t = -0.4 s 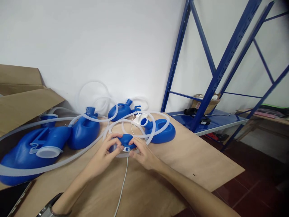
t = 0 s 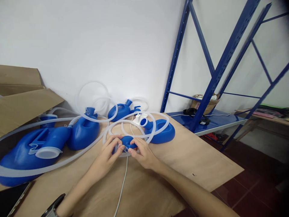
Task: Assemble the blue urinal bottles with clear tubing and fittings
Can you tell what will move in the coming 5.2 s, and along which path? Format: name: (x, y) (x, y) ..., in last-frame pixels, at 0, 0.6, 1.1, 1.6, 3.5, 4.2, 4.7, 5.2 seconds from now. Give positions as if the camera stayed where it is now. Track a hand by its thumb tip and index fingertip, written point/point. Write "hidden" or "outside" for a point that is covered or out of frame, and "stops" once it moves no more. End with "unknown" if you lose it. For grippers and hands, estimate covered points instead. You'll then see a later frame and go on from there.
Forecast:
small blue urinal receiver with handle and lid: (126, 144) (127, 145) (126, 146) (126, 148) (94, 157) (102, 166) stops
clear corrugated tube with cap: (131, 122) (131, 122) (131, 122) (131, 122) (126, 126) (146, 134) (149, 135) (150, 134)
left hand: (123, 145)/(121, 149) (125, 146)/(122, 148) (124, 145)/(121, 149) (124, 144)/(122, 148) (95, 138)/(95, 146) (138, 121)/(137, 112) (138, 121)/(138, 117) (143, 124)/(140, 121)
right hand: (128, 149)/(131, 148) (127, 153)/(134, 151) (129, 153)/(133, 154) (128, 153)/(132, 156) (128, 128)/(125, 124) (145, 120)/(142, 115) (164, 120)/(162, 121) (164, 122)/(163, 123)

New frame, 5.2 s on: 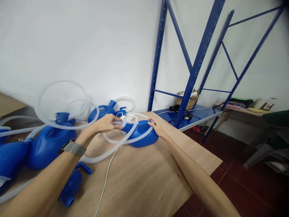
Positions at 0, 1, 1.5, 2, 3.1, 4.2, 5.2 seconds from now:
large blue urinal bottle: (143, 134) (144, 136) (145, 137) (145, 138) (146, 138) (148, 137) (149, 137)
clear corrugated tube with cap: (129, 139) (128, 138) (127, 136) (128, 138) (126, 138) (125, 130) (128, 135)
left hand: (123, 127)/(122, 124) (130, 128)/(127, 122) (132, 121)/(129, 127) (133, 121)/(129, 127) (135, 123)/(131, 127) (122, 130)/(118, 134) (119, 121)/(116, 121)
right hand: (148, 122)/(148, 122) (148, 120)/(149, 123) (138, 121)/(135, 121) (134, 122)/(137, 125) (136, 126)/(134, 126) (138, 119)/(140, 122) (151, 109)/(143, 112)

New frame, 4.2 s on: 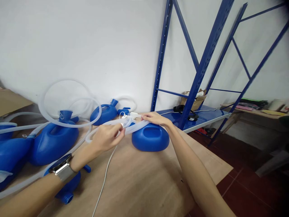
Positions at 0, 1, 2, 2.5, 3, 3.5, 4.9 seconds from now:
small blue urinal receiver with handle and lid: (68, 184) (68, 184) (68, 184) (72, 171) (76, 157) (76, 163) (81, 162)
clear corrugated tube with cap: (126, 129) (129, 135) (136, 161) (138, 129) (138, 129) (138, 129) (135, 130)
left hand: (123, 129)/(119, 133) (121, 120)/(118, 120) (109, 144)/(108, 132) (64, 177)/(82, 156) (80, 162)/(82, 142) (82, 170)/(83, 148) (88, 166)/(84, 147)
right hand: (140, 118)/(142, 122) (153, 108)/(145, 111) (100, 109)/(102, 107) (111, 143)/(107, 141) unknown

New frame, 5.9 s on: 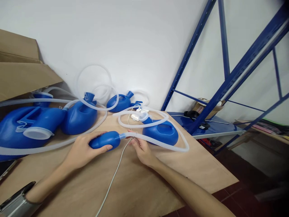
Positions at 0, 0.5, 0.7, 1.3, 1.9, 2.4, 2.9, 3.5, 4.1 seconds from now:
small blue urinal receiver with handle and lid: (106, 140) (106, 142) (107, 142) (108, 143) (106, 142) (107, 142) (108, 142) (97, 134) (81, 126)
clear corrugated tube with cap: (154, 124) (152, 124) (151, 124) (151, 124) (150, 125) (150, 125) (151, 124) (147, 124) (140, 118)
left hand: (111, 145)/(107, 133) (111, 147)/(107, 133) (111, 148)/(107, 133) (111, 149)/(107, 133) (110, 148)/(108, 133) (112, 148)/(107, 132) (110, 146)/(105, 132) (99, 129)/(95, 125) (73, 121)/(85, 123)
right hand: (131, 138)/(125, 135) (130, 140)/(125, 145) (128, 140)/(124, 147) (125, 143)/(123, 151) (123, 145)/(123, 154) (122, 144)/(121, 151) (122, 143)/(118, 149) (134, 136)/(131, 132) (168, 118)/(175, 111)

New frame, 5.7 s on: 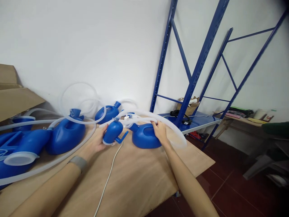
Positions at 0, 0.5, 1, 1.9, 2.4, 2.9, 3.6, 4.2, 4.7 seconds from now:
small blue urinal receiver with handle and lid: hidden (116, 124) (107, 128) (110, 123) (108, 116) (96, 100) (130, 121) (129, 121) (139, 115)
large blue urinal bottle: (147, 136) (146, 135) (147, 136) (151, 135) (150, 136) (144, 139) (135, 140) stops
clear corrugated tube with cap: (144, 118) (144, 124) (140, 122) (144, 116) (143, 108) (133, 117) (135, 132) (130, 135) (129, 137)
right hand: (152, 120)/(151, 122) (149, 122)/(150, 123) (149, 123)/(150, 124) (156, 120)/(156, 123) (156, 121)/(157, 123) (147, 129)/(148, 123) (137, 129)/(143, 129) (136, 132)/(138, 128) (136, 133)/(138, 129)

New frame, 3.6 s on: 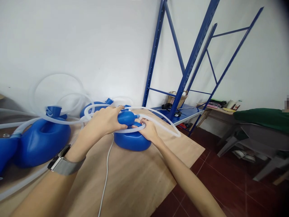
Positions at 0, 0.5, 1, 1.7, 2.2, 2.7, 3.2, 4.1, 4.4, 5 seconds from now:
small blue urinal receiver with handle and lid: (126, 118) (124, 118) (136, 111) (161, 95) (165, 60) (163, 94) (168, 102) (156, 105) (145, 106) (124, 119)
large blue urinal bottle: (132, 137) (131, 138) (132, 139) (144, 112) (145, 91) (154, 116) (158, 119) (155, 121) (153, 121) (142, 121)
clear corrugated tube with cap: (132, 129) (127, 133) (125, 135) (138, 116) (137, 91) (138, 107) (142, 107) (143, 115) (141, 115) (143, 104)
left hand: (129, 126)/(125, 110) (128, 113)/(122, 112) unknown
right hand: (133, 125)/(139, 125) (133, 128)/(134, 124) (132, 130)/(135, 125) (153, 106)/(159, 108) (161, 82)/(168, 85) (164, 108)/(168, 106) (166, 113)/(171, 111) (157, 113)/(163, 109) (163, 113)/(165, 111) (173, 100)/(176, 97)

